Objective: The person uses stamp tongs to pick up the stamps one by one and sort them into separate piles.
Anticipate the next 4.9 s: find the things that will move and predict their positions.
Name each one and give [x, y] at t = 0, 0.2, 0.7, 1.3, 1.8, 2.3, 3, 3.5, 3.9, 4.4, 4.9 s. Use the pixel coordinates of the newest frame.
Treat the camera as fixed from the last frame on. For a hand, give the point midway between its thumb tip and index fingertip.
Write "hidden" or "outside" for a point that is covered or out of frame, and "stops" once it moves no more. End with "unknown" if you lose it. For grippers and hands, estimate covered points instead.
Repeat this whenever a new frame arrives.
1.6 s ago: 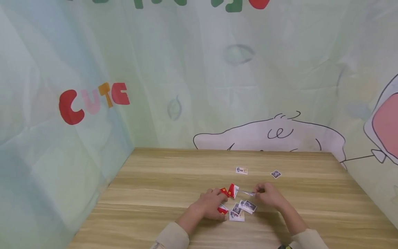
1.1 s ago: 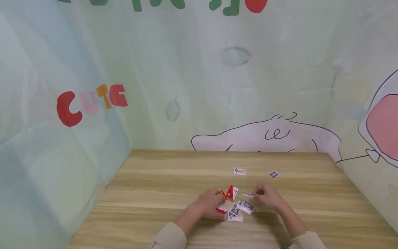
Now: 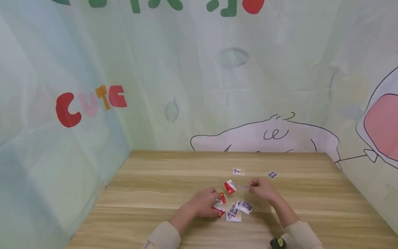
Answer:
metal stamp tongs: [244, 187] [242, 186] [234, 182] [224, 177] [222, 174] [222, 175] [225, 176] [228, 182] [228, 184] [230, 188] [229, 191]
red and white stamp: [230, 186] [228, 185] [220, 181] [213, 175] stops
right hand: [241, 189] [238, 187] [231, 183] [222, 178] [219, 175] [219, 176] [222, 177] [223, 183] [225, 185] [229, 190] [229, 192]

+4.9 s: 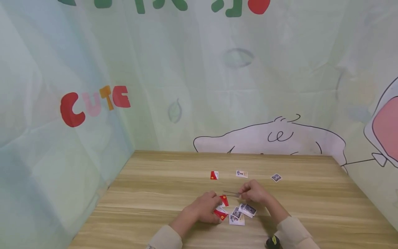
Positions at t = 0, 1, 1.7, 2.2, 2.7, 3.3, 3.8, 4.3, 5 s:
metal stamp tongs: [233, 194] [235, 198] stops

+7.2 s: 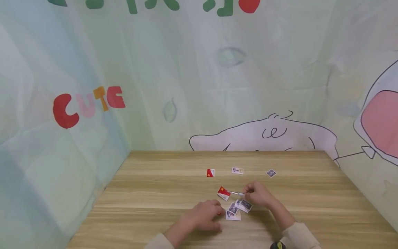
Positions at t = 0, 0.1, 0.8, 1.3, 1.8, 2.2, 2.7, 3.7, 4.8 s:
metal stamp tongs: [238, 194] [238, 193] [236, 187] [236, 184] [232, 182] [230, 179] [227, 179] [225, 179] [231, 181]
red and white stamp: [224, 194] [224, 193] [222, 186] [221, 182] [218, 178] [216, 175] [214, 174] stops
left hand: [215, 219] [216, 220] [223, 225] stops
right hand: [237, 195] [237, 195] [234, 188] [233, 185] [229, 182] [227, 179] [223, 179] [222, 180] [229, 183]

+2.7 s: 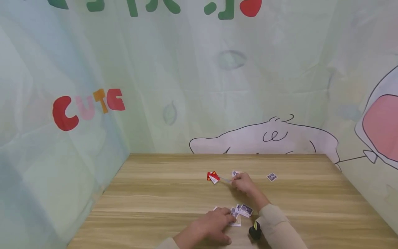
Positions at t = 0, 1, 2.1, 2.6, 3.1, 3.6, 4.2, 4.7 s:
metal stamp tongs: [227, 182] [226, 182] [231, 185] [233, 190] [234, 195] [239, 201] [244, 208] [250, 215]
right hand: [223, 182] [222, 183] [229, 187] [232, 192] [233, 197] [238, 204] [243, 210] [249, 216]

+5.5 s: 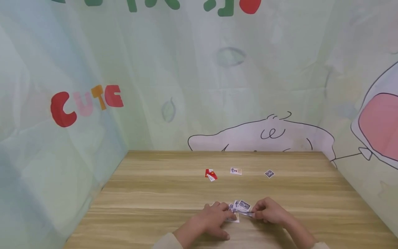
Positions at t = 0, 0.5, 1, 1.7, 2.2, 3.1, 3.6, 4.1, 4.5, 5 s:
metal stamp tongs: [246, 214] [245, 211] [246, 212] [245, 210] [243, 211] [246, 209] [249, 204] [254, 200] [259, 196] [265, 194]
dark stamp with white border: [233, 207] [233, 207] [233, 207] [233, 207] [232, 207] [232, 202] [235, 198] [241, 194] [248, 190] [254, 188]
left hand: [226, 226] [225, 227] [225, 225] [225, 225] [225, 226] [220, 225] [223, 223] [227, 219] [231, 217] [234, 217]
right hand: [245, 214] [245, 212] [246, 213] [244, 212] [242, 212] [244, 209] [246, 205] [251, 201] [257, 198] [262, 196]

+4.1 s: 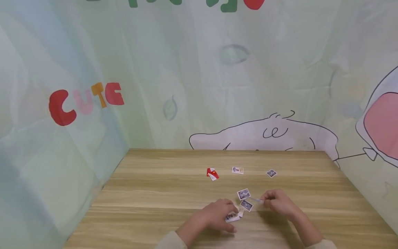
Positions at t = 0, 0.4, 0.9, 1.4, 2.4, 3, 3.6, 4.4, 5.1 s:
metal stamp tongs: [256, 201] [261, 197] [268, 194] [274, 191] [280, 183] [281, 182] [282, 183] [287, 186] [289, 185]
dark stamp with white border: [243, 194] [250, 190] [256, 188] [262, 183] [271, 175] [272, 176] [272, 176] [269, 177] [269, 177]
left hand: [229, 220] [233, 218] [236, 218] [239, 218] [240, 222] stops
right hand: [253, 201] [259, 198] [265, 197] [270, 194] [276, 187] [276, 186] [279, 188] [283, 189] [286, 191]

